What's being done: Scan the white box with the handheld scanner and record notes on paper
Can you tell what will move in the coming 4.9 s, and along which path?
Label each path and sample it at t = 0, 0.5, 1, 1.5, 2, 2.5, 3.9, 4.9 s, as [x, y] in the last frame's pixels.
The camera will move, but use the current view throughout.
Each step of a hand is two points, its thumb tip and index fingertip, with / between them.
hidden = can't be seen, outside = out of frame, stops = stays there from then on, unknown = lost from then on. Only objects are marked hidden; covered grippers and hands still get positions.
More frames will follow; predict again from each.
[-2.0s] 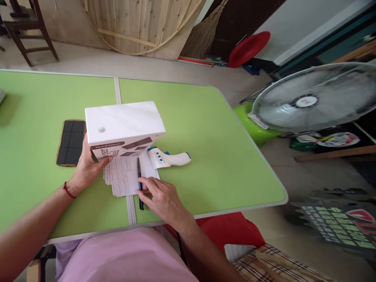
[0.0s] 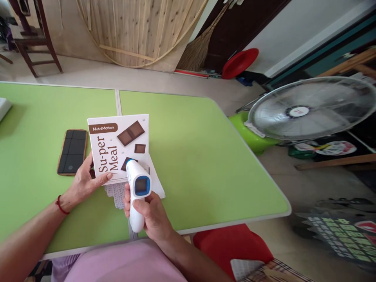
white Super Meal box: [119, 149] [120, 148] [120, 149] [119, 149] [120, 149] [115, 135] [127, 131] [127, 131]
white and blue handheld scanner: [139, 192] [138, 191] [138, 193] [139, 193] [161, 175] [160, 161] [168, 161] [168, 161]
black pen: hidden hidden hidden hidden [145, 195] [145, 195] [163, 192] [161, 196]
left hand: [114, 172]/[107, 155] [114, 173]/[107, 154] [113, 174]/[105, 155] [112, 172]/[104, 156] [110, 173]/[101, 154] [107, 162]/[95, 143] [122, 197]/[128, 195] [122, 199]/[129, 197]
right hand: [129, 203]/[129, 207] [130, 201]/[128, 204] [130, 202]/[128, 201] [131, 203]/[127, 197] [159, 192]/[156, 171] [165, 167]/[160, 156] [138, 185]/[140, 183] [138, 185]/[141, 190]

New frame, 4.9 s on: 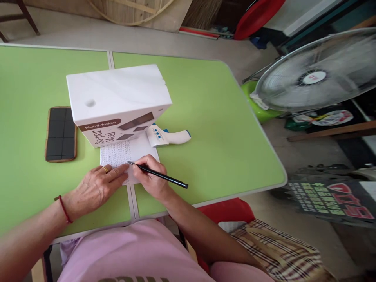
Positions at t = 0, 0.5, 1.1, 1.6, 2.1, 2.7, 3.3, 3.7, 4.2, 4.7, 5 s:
white Super Meal box: [119, 104] [119, 104] [119, 104] [119, 104] [119, 104] [119, 104] [119, 104] [119, 104] [119, 104] [108, 117] [104, 122]
black pen: [159, 175] [160, 173] [162, 173] [161, 173] [163, 173] [165, 172] [162, 172] [167, 171] [156, 174] [148, 171] [149, 175]
left hand: [118, 180]/[126, 178] [117, 180]/[124, 178] [118, 180]/[124, 178] [117, 179]/[124, 178] [117, 180]/[124, 178] [118, 181]/[124, 177] [117, 181]/[124, 178] [118, 181]/[125, 177] [94, 146]/[79, 134] unknown
right hand: [134, 166]/[138, 170] [135, 165]/[138, 168] [137, 164]/[140, 168] [137, 164]/[139, 168] [139, 163]/[141, 167] [140, 163]/[142, 167] [138, 163]/[140, 167] [140, 161]/[142, 164] [158, 161]/[139, 156] [144, 165]/[140, 158] [144, 165]/[140, 159]

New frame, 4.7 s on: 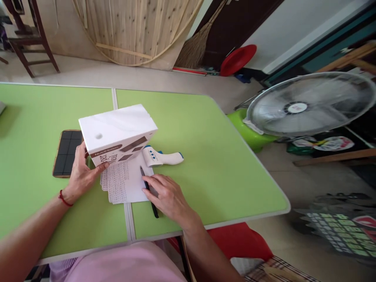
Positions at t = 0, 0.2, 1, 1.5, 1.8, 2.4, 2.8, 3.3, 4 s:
white Super Meal box: [114, 143] [110, 146] [121, 160] stops
white and blue handheld scanner: [162, 158] [162, 158] [165, 155] [138, 207] [137, 209] [139, 208] [139, 208] [138, 208] [158, 199]
black pen: [149, 192] [150, 196] [151, 201] hidden hidden hidden hidden hidden hidden
right hand: [146, 186]/[142, 179] [146, 186]/[142, 179] [166, 167]/[166, 152] [125, 224]/[128, 220] [122, 233]/[121, 210] [122, 225]/[128, 219] [123, 224]/[128, 217] [121, 223]/[129, 220] [143, 221]/[146, 205]

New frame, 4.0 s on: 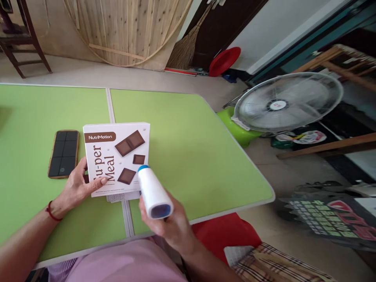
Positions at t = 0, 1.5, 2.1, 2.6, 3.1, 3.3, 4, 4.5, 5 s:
white Super Meal box: [117, 159] [111, 136] [116, 134] stops
white and blue handheld scanner: [154, 195] [163, 165] stops
black pen: hidden [145, 185] [161, 199] [157, 187] [154, 191] stops
left hand: [107, 176]/[100, 162] [96, 168]/[83, 157] [115, 197]/[124, 194] stops
right hand: [141, 218]/[143, 202] [147, 187]/[134, 178] [146, 189]/[133, 187] [135, 184]/[136, 184] [133, 184]/[135, 186] [133, 183]/[134, 186] [134, 183]/[136, 186] stops

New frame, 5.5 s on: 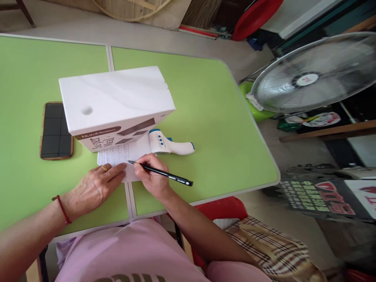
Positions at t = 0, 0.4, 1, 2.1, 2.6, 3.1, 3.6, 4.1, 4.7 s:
white Super Meal box: [116, 107] [116, 107] [116, 107] [116, 107] [116, 107] [115, 117] [114, 126] [119, 132] [120, 130]
white and blue handheld scanner: [170, 145] [170, 145] [170, 145] [170, 145] [170, 145] [170, 145] [170, 145] [163, 142] [143, 182]
black pen: [161, 173] [163, 172] [164, 172] [165, 172] [146, 177] [150, 173] [150, 183] stops
left hand: [115, 179]/[123, 176] [114, 179]/[122, 176] [114, 179]/[122, 177] [114, 179]/[122, 176] [110, 172]/[107, 170] unknown
right hand: [136, 164]/[139, 167] [138, 163]/[141, 165] [138, 163]/[141, 166] [138, 162]/[140, 165] [156, 162]/[141, 158] [146, 168]/[142, 163] [161, 158]/[155, 151] [166, 151]/[161, 136] [132, 192]/[132, 191]

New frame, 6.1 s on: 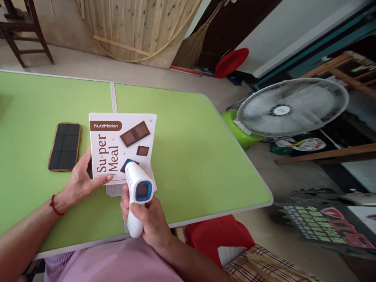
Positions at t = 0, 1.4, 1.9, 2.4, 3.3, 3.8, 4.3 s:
white Super Meal box: [122, 149] [120, 149] [118, 130] [123, 134] stops
white and blue handheld scanner: [139, 196] [162, 166] [156, 162] [163, 164] stops
black pen: [146, 194] [146, 194] [146, 194] [145, 179] [156, 180] [151, 188] [150, 187]
left hand: [114, 174]/[107, 150] [109, 173]/[101, 150] [106, 158]/[96, 140] [105, 172]/[100, 165] [116, 189]/[121, 181] stops
right hand: [130, 205]/[127, 207] [163, 173]/[154, 160] [165, 169]/[156, 155] [145, 182]/[135, 173] [133, 179]/[134, 178] [131, 180]/[132, 182] [131, 180]/[131, 183]

